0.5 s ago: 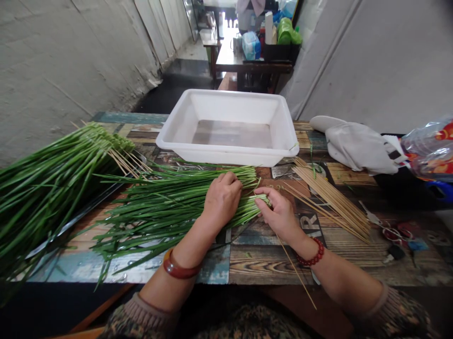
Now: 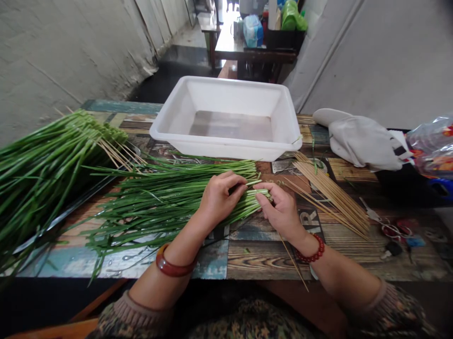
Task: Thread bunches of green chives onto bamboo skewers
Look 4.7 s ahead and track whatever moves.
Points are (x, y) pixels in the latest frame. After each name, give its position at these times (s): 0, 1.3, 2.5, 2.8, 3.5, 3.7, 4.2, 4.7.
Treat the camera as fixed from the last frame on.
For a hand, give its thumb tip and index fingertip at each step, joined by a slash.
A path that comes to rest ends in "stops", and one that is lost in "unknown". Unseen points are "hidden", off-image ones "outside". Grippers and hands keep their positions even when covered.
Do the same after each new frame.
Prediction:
bamboo skewer: (282, 241) (284, 242) (283, 242) (284, 247) (286, 250) (285, 248) (283, 245) (283, 242)
left hand: (245, 186)/(247, 188) (249, 188)/(249, 193) (251, 191)/(252, 196) (239, 179)/(243, 181) (235, 179)/(237, 184) (234, 180)/(238, 183) (244, 183)/(247, 184) (246, 185)/(251, 186)

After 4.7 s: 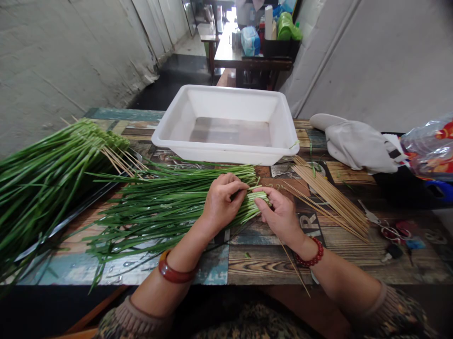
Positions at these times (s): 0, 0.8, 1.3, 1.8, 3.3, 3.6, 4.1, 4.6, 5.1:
bamboo skewer: (283, 246) (286, 248) (286, 247) (285, 248) (220, 211) (207, 216) (204, 210) (212, 208) (218, 208)
small bunch of green chives: (201, 228) (202, 227) (203, 227) (203, 228) (123, 291) (111, 301) (116, 297) (125, 290) (141, 287)
left hand: (246, 189)/(250, 191) (246, 190)/(250, 193) (247, 192)/(250, 195) (248, 193)/(251, 199) (167, 237)/(194, 223) (158, 250)/(197, 227) (157, 244)/(196, 229) (165, 239)/(197, 222) (187, 236)/(203, 230)
right hand: (256, 199)/(253, 193) (257, 199)/(253, 193) (257, 199)/(257, 185) (258, 199)/(258, 191) (220, 223)/(218, 224) (206, 227)/(208, 233) (206, 221)/(209, 229) (210, 217)/(216, 229) (218, 214)/(218, 228)

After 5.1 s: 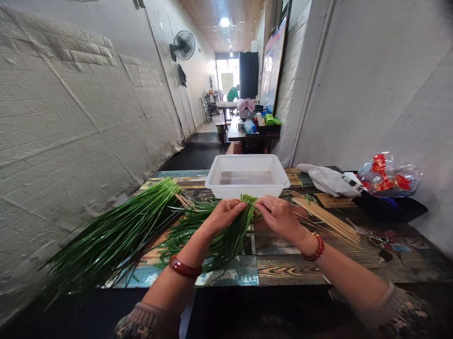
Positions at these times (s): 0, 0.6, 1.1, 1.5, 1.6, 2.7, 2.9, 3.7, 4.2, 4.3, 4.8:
bamboo skewer: (256, 202) (263, 209) (280, 223) (281, 250) (281, 255) (284, 251) (281, 250) (284, 239) (286, 239) stops
small bunch of green chives: (228, 237) (231, 237) (228, 238) (221, 234) (216, 235) (224, 241) (233, 246) (240, 231) stops
left hand: (250, 205)/(250, 216) (261, 211)/(260, 215) (252, 224)/(250, 223) (246, 220)/(247, 215) (244, 222)/(247, 215) (258, 210)/(258, 213) (258, 209)/(259, 210) (264, 207)/(266, 208) stops
right hand: (257, 204)/(257, 213) (262, 210)/(262, 214) (269, 206)/(269, 211) (270, 210)/(267, 211) (268, 213)/(266, 216) (268, 216)/(267, 220) (268, 217)/(269, 220) (269, 213)/(266, 211) stops

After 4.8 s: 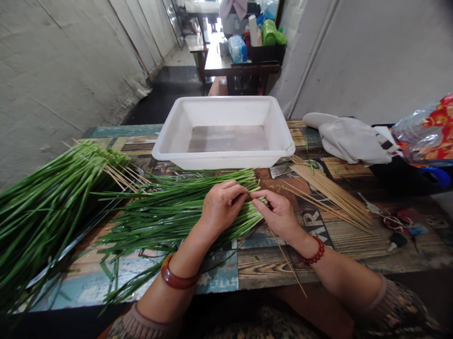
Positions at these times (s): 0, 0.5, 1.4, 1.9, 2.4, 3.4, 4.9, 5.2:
left hand: (246, 194)/(248, 197) (248, 196)/(249, 201) (250, 199)/(253, 201) (237, 190)/(240, 189) (236, 190)/(239, 192) (245, 194)/(248, 197) (248, 196)/(250, 200) (245, 194)/(249, 195)
right hand: (255, 201)/(249, 198) (253, 201)/(253, 200) (254, 200)/(255, 196) (252, 204)/(253, 201) (252, 203)/(252, 197) (254, 202)/(250, 197) (253, 201)/(254, 188) (254, 201)/(252, 187)

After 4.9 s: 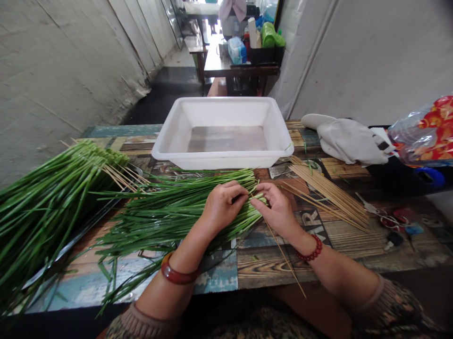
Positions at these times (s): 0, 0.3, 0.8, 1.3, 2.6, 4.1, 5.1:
bamboo skewer: (279, 246) (280, 250) (278, 249) (281, 255) (279, 245) stops
left hand: (247, 196)/(249, 199) (244, 193)/(248, 195) (238, 188)/(244, 189) (235, 186)/(238, 184) (245, 189)/(246, 192) (246, 192)/(250, 194) (246, 193)/(251, 196)
right hand: (253, 201)/(254, 188) (253, 201)/(252, 187) (252, 201)/(254, 197) stops

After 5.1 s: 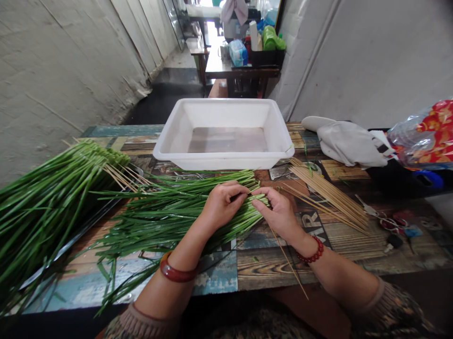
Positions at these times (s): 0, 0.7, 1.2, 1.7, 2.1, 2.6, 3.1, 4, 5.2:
left hand: (247, 194)/(252, 197) (247, 199)/(252, 203) (235, 188)/(238, 186) (236, 188)/(236, 189) (238, 189)/(239, 187) (237, 189)/(240, 188) (243, 191)/(245, 194) (245, 192)/(251, 194) (246, 197)/(251, 203)

